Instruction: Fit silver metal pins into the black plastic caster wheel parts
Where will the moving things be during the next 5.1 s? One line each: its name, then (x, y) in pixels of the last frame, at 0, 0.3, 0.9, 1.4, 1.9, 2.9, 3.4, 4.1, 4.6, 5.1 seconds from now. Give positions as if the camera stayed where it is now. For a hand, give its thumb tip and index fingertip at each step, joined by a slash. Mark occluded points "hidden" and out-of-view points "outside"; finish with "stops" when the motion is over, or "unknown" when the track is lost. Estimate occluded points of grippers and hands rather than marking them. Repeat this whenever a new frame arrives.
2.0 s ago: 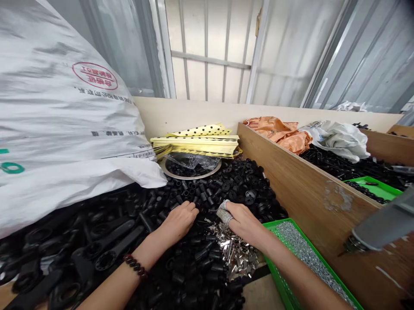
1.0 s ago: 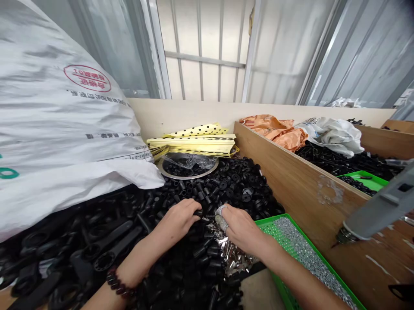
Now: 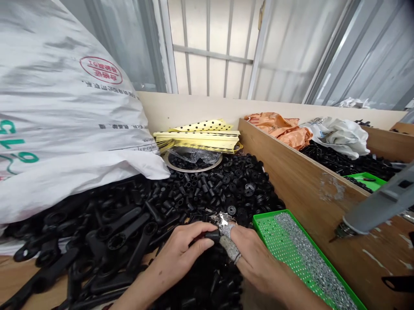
black plastic caster sleeve: (212, 235) (215, 246) (211, 256) (209, 266) (194, 244) (178, 234) hidden hidden hidden hidden
left hand: (211, 240)/(220, 235) (212, 250)/(223, 242) (211, 259)/(219, 253) (206, 272)/(215, 257) (196, 248)/(201, 244) (182, 236)/(187, 234) (176, 242)/(183, 235) (191, 216)/(194, 214) (197, 212)/(201, 211) (194, 217)/(200, 217)
right hand: (239, 253)/(227, 253) (230, 247)/(229, 261) (234, 275)/(219, 265) (231, 285)/(215, 265) (222, 256)/(213, 260) (218, 216)/(214, 221) (216, 215)/(212, 215) (207, 211)/(204, 212) (214, 206)/(217, 208) (225, 208)/(230, 211)

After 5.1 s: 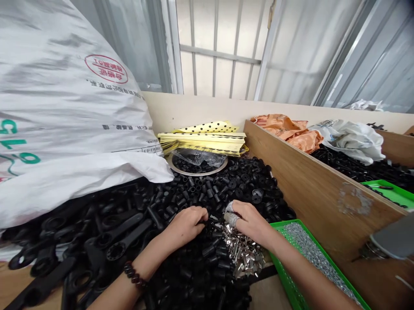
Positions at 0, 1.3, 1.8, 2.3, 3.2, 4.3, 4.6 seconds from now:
black plastic caster sleeve: hidden hidden hidden hidden (206, 208) (226, 305) (223, 305)
left hand: (199, 225)/(205, 225) (168, 215)/(177, 216) (167, 219)/(177, 217) (179, 218)/(179, 218) (201, 203)/(207, 200) outside outside
right hand: (233, 217)/(239, 221) (224, 208)/(231, 217) (225, 214)/(233, 224) (228, 215)/(235, 225) (233, 218)/(238, 233) (229, 305)/outside (228, 297)/(227, 308)

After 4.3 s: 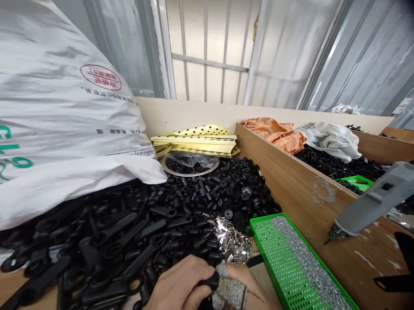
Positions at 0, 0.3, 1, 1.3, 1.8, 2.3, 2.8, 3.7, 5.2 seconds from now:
black plastic caster sleeve: (210, 281) (209, 284) (209, 279) (208, 275) (191, 227) (205, 243) (215, 280) (190, 223) hidden
left hand: (208, 292)/(220, 283) (206, 291)/(219, 286) (206, 282)/(213, 281) (205, 278)/(211, 276) (192, 228)/(195, 225) (202, 244)/(206, 240) (215, 283)/(222, 284) (192, 225)/(195, 225) (235, 225)/(236, 228)
right hand: (215, 285)/(218, 299) (216, 283)/(216, 293) (235, 295)/(215, 275) (229, 282)/(214, 271) (227, 248)/(222, 249) (241, 264)/(233, 268) (230, 303)/(227, 304) (254, 256)/(251, 253) (253, 235)/(250, 238)

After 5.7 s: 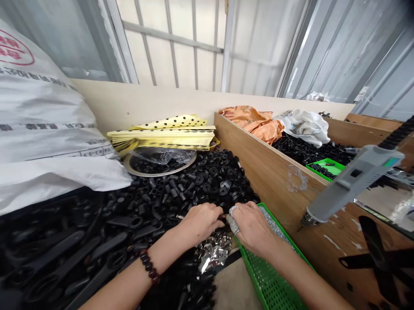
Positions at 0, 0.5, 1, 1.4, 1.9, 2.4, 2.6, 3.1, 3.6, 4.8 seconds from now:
black plastic wheel disc: hidden hidden (214, 235) (210, 258) (209, 282) (213, 309) outside outside outside outside
long silver metal axle pin: (225, 216) (229, 215) (223, 232) (220, 253) (216, 284) outside outside outside outside outside
left hand: (220, 221)/(217, 220) (212, 222)/(218, 219) (216, 223)/(220, 223) (211, 259)/(215, 242) (211, 295)/(217, 279) (214, 306)/(216, 287) outside/(217, 290) outside/(217, 304) outside unknown
right hand: (241, 226)/(234, 226) (252, 231)/(243, 229) (246, 240)/(239, 248) (250, 264)/(242, 275) outside/(227, 304) (249, 306)/(233, 300) outside outside outside outside

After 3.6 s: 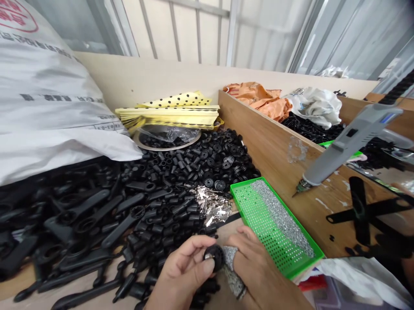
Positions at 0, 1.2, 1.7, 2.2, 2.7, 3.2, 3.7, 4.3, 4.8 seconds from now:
black plastic wheel disc: (214, 257) outside outside outside outside outside outside (235, 309) (234, 305)
long silver metal axle pin: (208, 257) outside outside outside outside outside outside (225, 309) (224, 305)
right hand: (239, 272)/(230, 278) outside outside outside outside outside outside outside outside

